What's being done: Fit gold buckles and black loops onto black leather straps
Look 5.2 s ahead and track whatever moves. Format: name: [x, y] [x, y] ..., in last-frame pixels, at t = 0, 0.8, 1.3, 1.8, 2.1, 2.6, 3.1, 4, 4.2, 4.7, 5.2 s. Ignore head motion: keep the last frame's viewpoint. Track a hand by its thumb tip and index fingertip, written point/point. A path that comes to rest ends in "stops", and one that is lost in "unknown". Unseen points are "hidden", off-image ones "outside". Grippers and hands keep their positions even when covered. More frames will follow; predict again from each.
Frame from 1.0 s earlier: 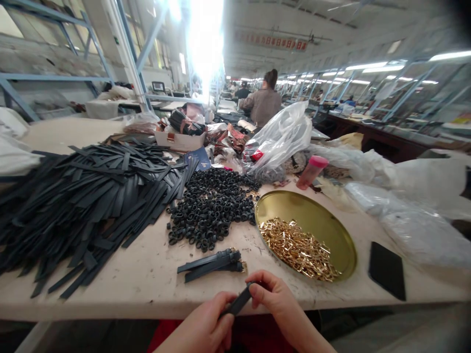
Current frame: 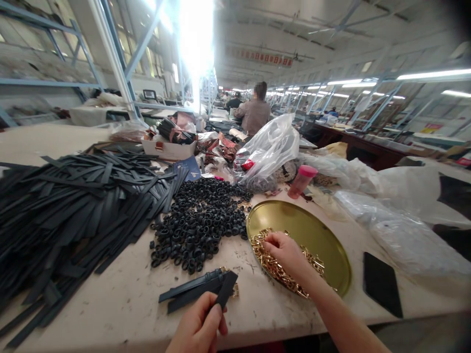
black leather strap: [224, 291] [207, 324] [213, 313] [218, 318] [220, 329] outside outside [232, 333] [231, 319] [210, 289] [211, 324]
gold buckle: hidden [224, 348] [224, 331] [231, 308] [230, 318] outside outside [221, 340] [218, 319] [215, 328] [211, 340]
left hand: [228, 301]/[226, 316] [222, 345]/[217, 350] [224, 330]/[223, 335] [213, 331]/[215, 352] [211, 344]/outside outside outside [224, 348]/outside [225, 326]/[214, 337] [212, 293]/[211, 304] [218, 325]/[220, 342]
right hand: [265, 245]/[265, 250] outside/[223, 350] [223, 338]/[223, 316] [236, 309]/[236, 300] [234, 318]/[233, 308] outside outside [224, 343]/[235, 341] [223, 327]/[229, 331] [241, 240]/[239, 244] [221, 316]/[223, 310]

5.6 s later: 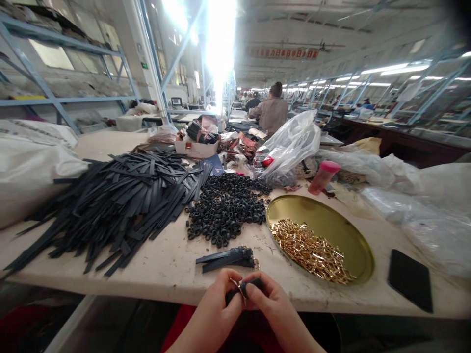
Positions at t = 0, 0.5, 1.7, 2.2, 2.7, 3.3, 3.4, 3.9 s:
black leather strap: [240, 289] [238, 288] [242, 305] [249, 310] [226, 275] [220, 253] [222, 253] [227, 256]
gold buckle: [237, 284] [246, 289] hidden hidden hidden hidden hidden [256, 261]
black leather strap: hidden hidden hidden hidden hidden hidden [171, 208] [213, 271]
left hand: [242, 295]/[245, 286] [241, 293]/[233, 288] [240, 316]/[248, 309] [238, 320]/[245, 293] [201, 241]/[205, 239] [178, 209]/[175, 209] [174, 206]/[172, 207] [220, 267]/[220, 261]
right hand: [252, 281]/[246, 287] [244, 295]/[245, 296] [250, 309]/[245, 312] [248, 311]/[242, 309] [242, 274]/[247, 254] [237, 259]/[241, 237] [238, 258]/[242, 237] [252, 220]/[249, 218]

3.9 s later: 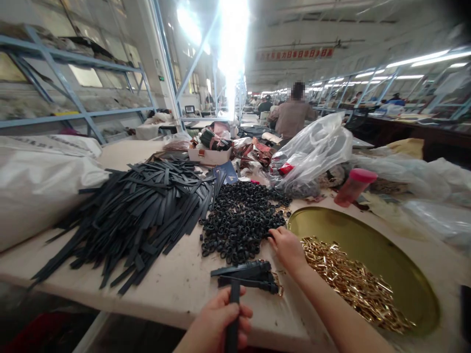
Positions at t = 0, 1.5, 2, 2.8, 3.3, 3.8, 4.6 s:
black leather strap: [234, 306] [288, 349] [286, 321] [282, 285] [267, 312] [273, 325] [278, 326]
gold buckle: hidden hidden hidden [291, 294] [283, 342] [281, 342] [272, 329]
black leather loop: [269, 235] [285, 351] hidden hidden hidden hidden hidden
left hand: [243, 303]/[241, 291] outside unknown
right hand: [273, 237]/[270, 234] outside/[285, 341] [291, 286]/[290, 286] [287, 296]/[286, 304] [284, 348]/[283, 347] [283, 337]/[283, 352] [276, 324]/[273, 330]

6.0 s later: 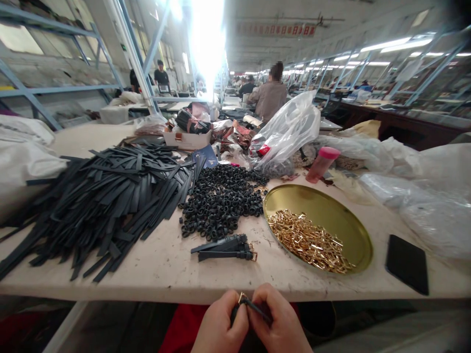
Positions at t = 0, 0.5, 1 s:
black leather strap: [248, 305] [245, 270] [236, 259]
right hand: [249, 305]/[256, 311] [250, 258]/[250, 264] [257, 220]/[256, 219]

